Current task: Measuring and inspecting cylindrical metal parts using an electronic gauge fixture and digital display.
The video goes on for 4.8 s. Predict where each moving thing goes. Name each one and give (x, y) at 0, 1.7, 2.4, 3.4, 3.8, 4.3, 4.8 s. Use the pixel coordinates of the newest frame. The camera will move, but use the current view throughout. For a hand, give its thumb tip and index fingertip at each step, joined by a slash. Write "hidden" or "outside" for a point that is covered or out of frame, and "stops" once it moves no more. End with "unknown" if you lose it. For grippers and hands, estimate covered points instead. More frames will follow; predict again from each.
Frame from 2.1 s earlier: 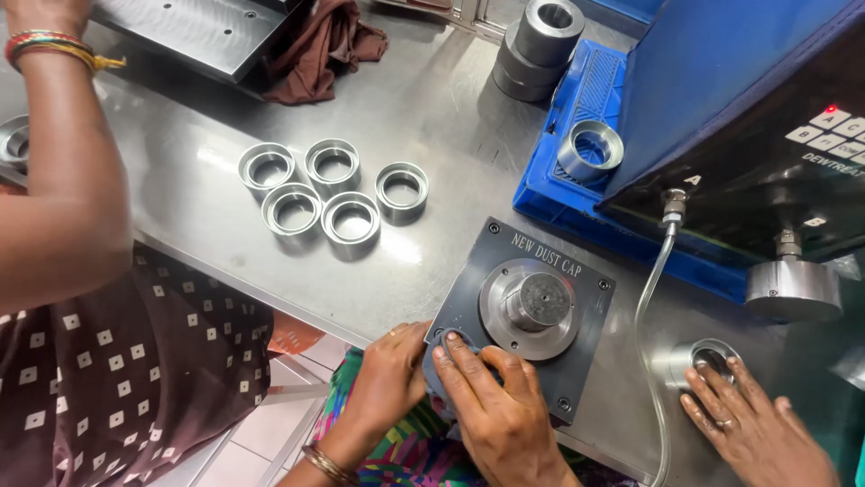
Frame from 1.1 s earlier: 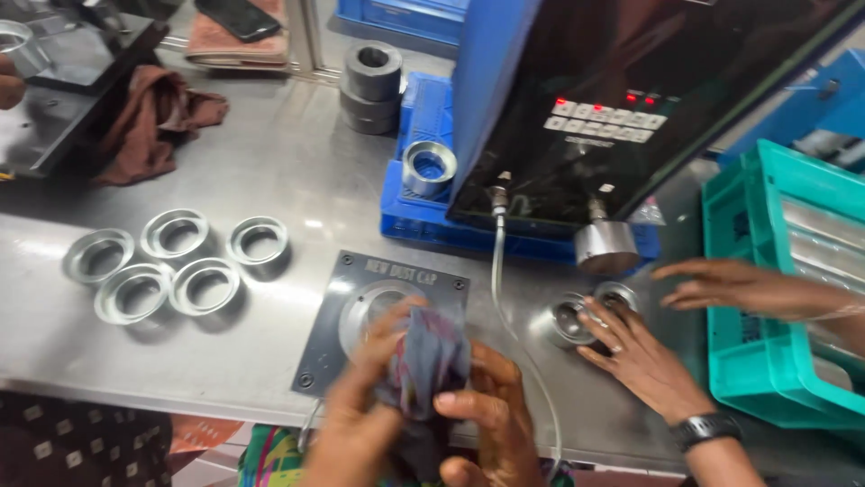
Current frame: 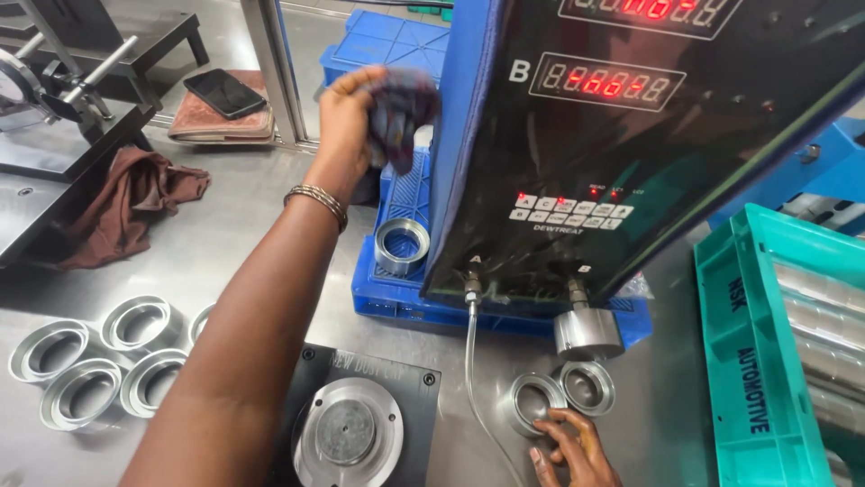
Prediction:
grey floral cloth: (396, 115) (401, 178) stops
shiny steel ring: (535, 402) (603, 358) (596, 387) (331, 464) (352, 462) (355, 461) (349, 469)
left hand: (377, 95)/(380, 73) outside (318, 465)/(319, 454) (264, 441)/(292, 407) outside/(354, 409) outside/(358, 410) outside/(352, 417)
right hand: (536, 453)/(541, 423) (587, 384)/(570, 366) (611, 375)/(607, 353) outside/(439, 420) outside/(589, 475) outside/(573, 447) (527, 486)/(567, 439)

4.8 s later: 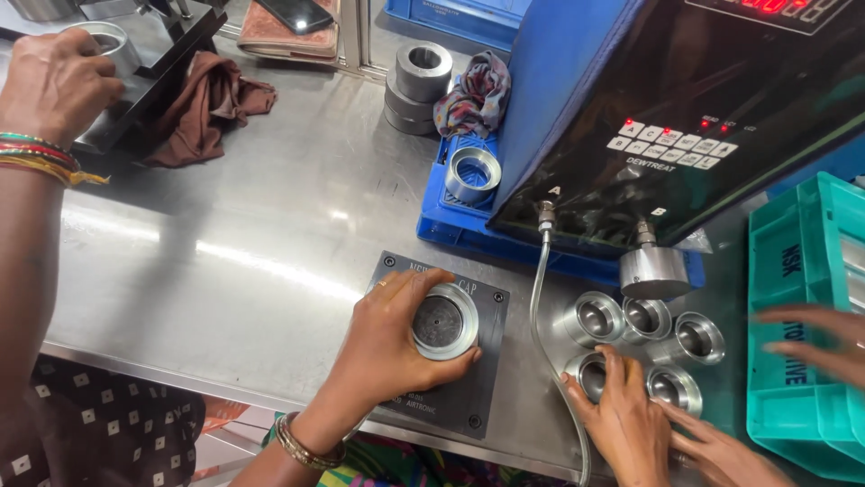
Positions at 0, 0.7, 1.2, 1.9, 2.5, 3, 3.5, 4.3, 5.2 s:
shiny steel ring: (442, 322) (440, 319) (431, 314) (432, 316) (429, 319) (445, 315) (447, 313) (444, 318) (450, 306)
shiny steel ring: (592, 377) (592, 377) (592, 377) (592, 377) (592, 377) (587, 370) (660, 303) (652, 285) (609, 342)
left hand: (472, 351)/(449, 278) (471, 353)/(445, 275) (426, 298)/(422, 295) (423, 277)/(412, 298) (413, 276)/(407, 283) (435, 259)/(449, 255) (436, 257)/(445, 262) (437, 261)/(444, 270) (461, 359)/(459, 280)
right hand: (567, 381)/(607, 347) (570, 387)/(603, 346) (457, 305)/(446, 285) (453, 288)/(449, 284) (460, 293)/(455, 292) (566, 381)/(603, 340) (631, 306)/(680, 300) (688, 281)/(640, 272) (613, 346)/(617, 298)

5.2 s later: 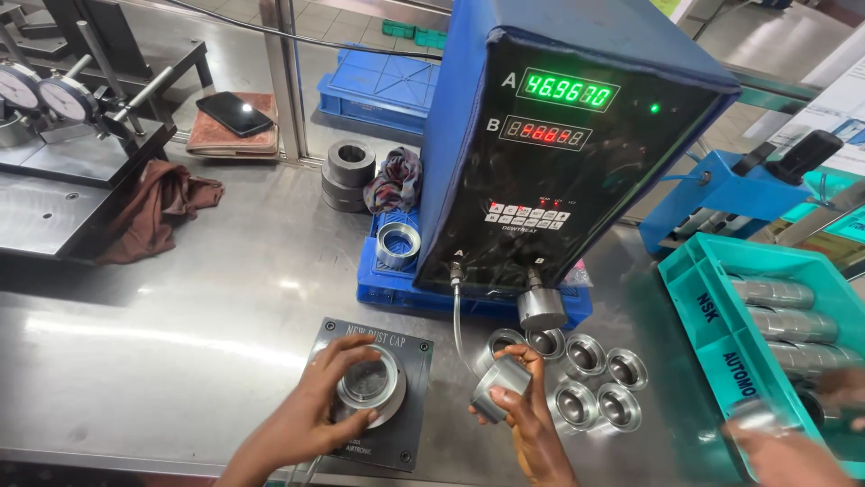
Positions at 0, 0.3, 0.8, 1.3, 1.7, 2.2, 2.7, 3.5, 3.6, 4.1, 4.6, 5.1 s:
shiny steel ring: (366, 377) (369, 385) (295, 344) (201, 379) (182, 363) (182, 363) (182, 363) (182, 363) (182, 363) (182, 363) (182, 363) hidden
shiny steel ring: (500, 388) (490, 393) (376, 389) (360, 399) (359, 397) (358, 394) (362, 394) (353, 380) (347, 384) (237, 328) (192, 340) (169, 320)
shiny steel ring: (573, 403) (573, 403) (573, 403) (546, 414) (523, 423) (543, 354) (539, 332) (447, 378) (454, 365) (356, 389) stops
shiny steel ring: (506, 346) (506, 346) (506, 346) (474, 373) (479, 369) (479, 369) (479, 369) (479, 369) (479, 369) (479, 369) (485, 372) (531, 388)
left hand: (378, 421)/(375, 354) (389, 426)/(374, 351) (341, 377)/(301, 317) (240, 390)/(215, 359) (361, 361)/(346, 336) (378, 372)/(371, 353) (379, 373)/(373, 358) (393, 402)/(362, 328) (389, 419)/(362, 345) (299, 345)/(258, 306) (262, 344)/(243, 322) (373, 367)/(364, 346)
right hand: (497, 392)/(506, 351) (481, 403)/(494, 353) (357, 414)/(374, 349) (442, 391)/(457, 365) (497, 446)/(524, 405) (522, 367)/(562, 351) (538, 334)/(567, 321) (442, 385)/(449, 341) (446, 371)/(453, 330) (332, 418)/(344, 346) (490, 414)/(492, 378) (516, 398)/(533, 369)

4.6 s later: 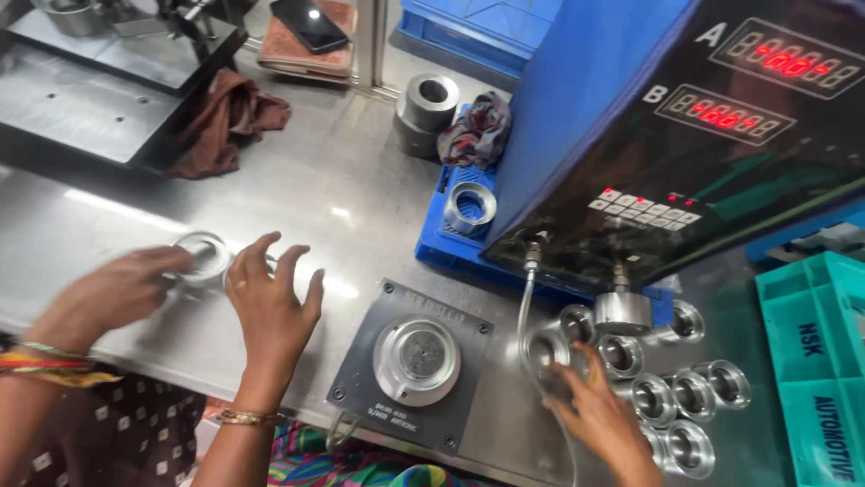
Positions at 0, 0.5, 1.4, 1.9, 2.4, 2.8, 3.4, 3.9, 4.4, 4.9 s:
shiny steel ring: (422, 354) (422, 351) (425, 360) (434, 356) (302, 289) (269, 293) (262, 280) stops
shiny steel ring: (547, 352) (593, 379) (622, 321) (601, 376) (417, 356) (419, 359) (421, 355) (423, 355) (426, 352) (313, 290)
shiny steel ring: (577, 323) (577, 323) (577, 323) (577, 323) (577, 323) (566, 352) (623, 349) (622, 330) (590, 378) (412, 357)
left hand: (327, 282)/(310, 255) (449, 339)/(441, 313) (451, 360)/(441, 329) (452, 390)/(445, 318) (348, 304)/(313, 264) (308, 303)/(288, 270) (438, 328)/(436, 298) (441, 332)/(439, 307) (451, 390)/(442, 321) (351, 306)/(317, 268)
right hand: (548, 399)/(556, 362) (579, 387)/(601, 361) (617, 329)/(657, 312) (619, 374)/(621, 345) (388, 392)/(406, 317) (555, 373)/(565, 354) (600, 355)/(645, 347) (661, 329)/(620, 308) (612, 379)/(600, 344) (399, 396)/(415, 316)

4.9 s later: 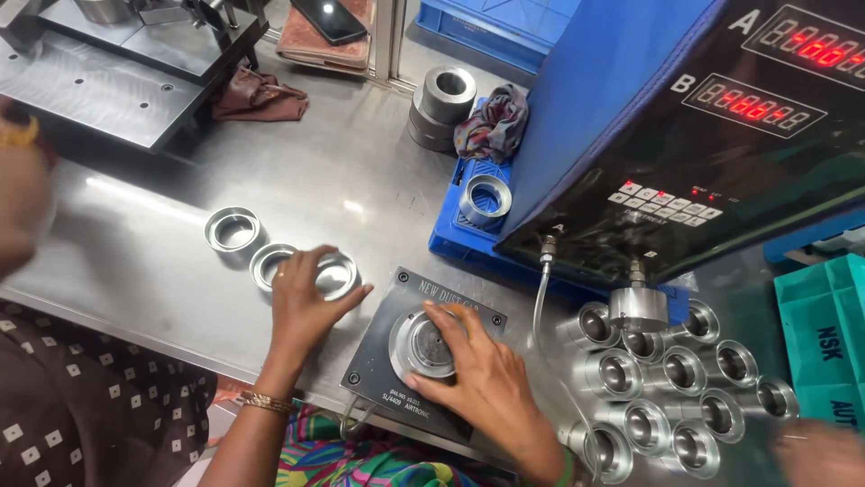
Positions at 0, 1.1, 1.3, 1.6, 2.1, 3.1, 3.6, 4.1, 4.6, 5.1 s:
shiny steel ring: (331, 275) (313, 224) stops
shiny steel ring: hidden (644, 341) (646, 338) (645, 336) (645, 332) (640, 328) (646, 328) (630, 343) (645, 330) (645, 315)
left hand: (369, 291)/(336, 253) (450, 299)/(444, 279) (449, 299)/(443, 281) (451, 300)/(446, 283) (450, 300)/(446, 284) (450, 298)/(445, 282) stops
right hand: (419, 380)/(435, 302) (625, 341)/(671, 342) (630, 334)/(674, 339) (632, 330)/(676, 332) (632, 328)/(674, 330) (667, 330)/(638, 310) (700, 336)/(637, 307) (668, 339)/(617, 316) (691, 329)/(637, 310) (636, 312)/(686, 302)

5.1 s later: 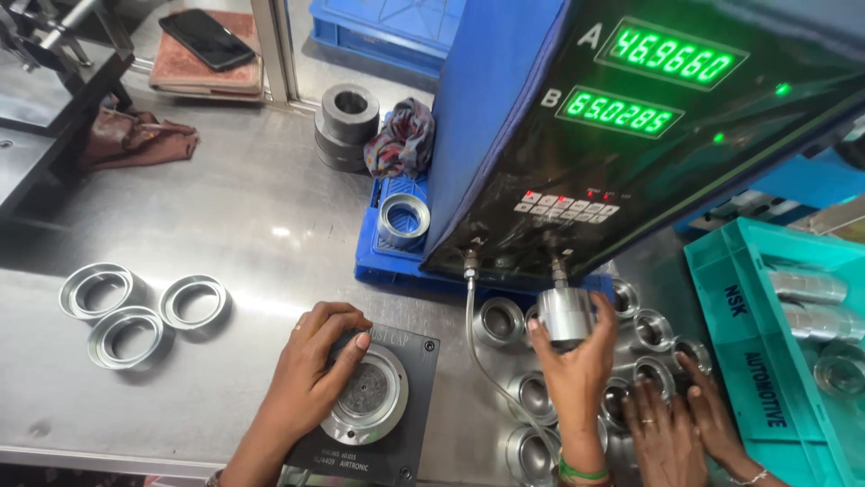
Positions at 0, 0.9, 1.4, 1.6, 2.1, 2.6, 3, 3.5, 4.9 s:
shiny steel ring: (365, 388) (242, 330) (194, 341) (186, 338) stops
shiny steel ring: (565, 319) (348, 393) (358, 394) (358, 394) (365, 390) (366, 387) (370, 386) (370, 387) (207, 306)
shiny steel ring: (500, 322) (500, 322) (491, 328) (482, 374) (479, 379) (543, 368) (571, 325) (561, 322) (349, 392)
left hand: (363, 339)/(364, 326) (290, 352)/(233, 302) (237, 335)/(208, 307) (313, 340)/(289, 306) (383, 368)/(366, 327) (382, 370)/(370, 331) (385, 369)/(375, 334) (401, 422)/(381, 345) (314, 352)/(295, 320)
right hand: (555, 319)/(601, 298) (334, 430)/(341, 351) (485, 365)/(498, 342) (461, 385)/(490, 334) (454, 392)/(486, 350) (519, 375)/(555, 346) (557, 338)/(598, 330) (592, 324)/(561, 310) (518, 405)/(534, 390)

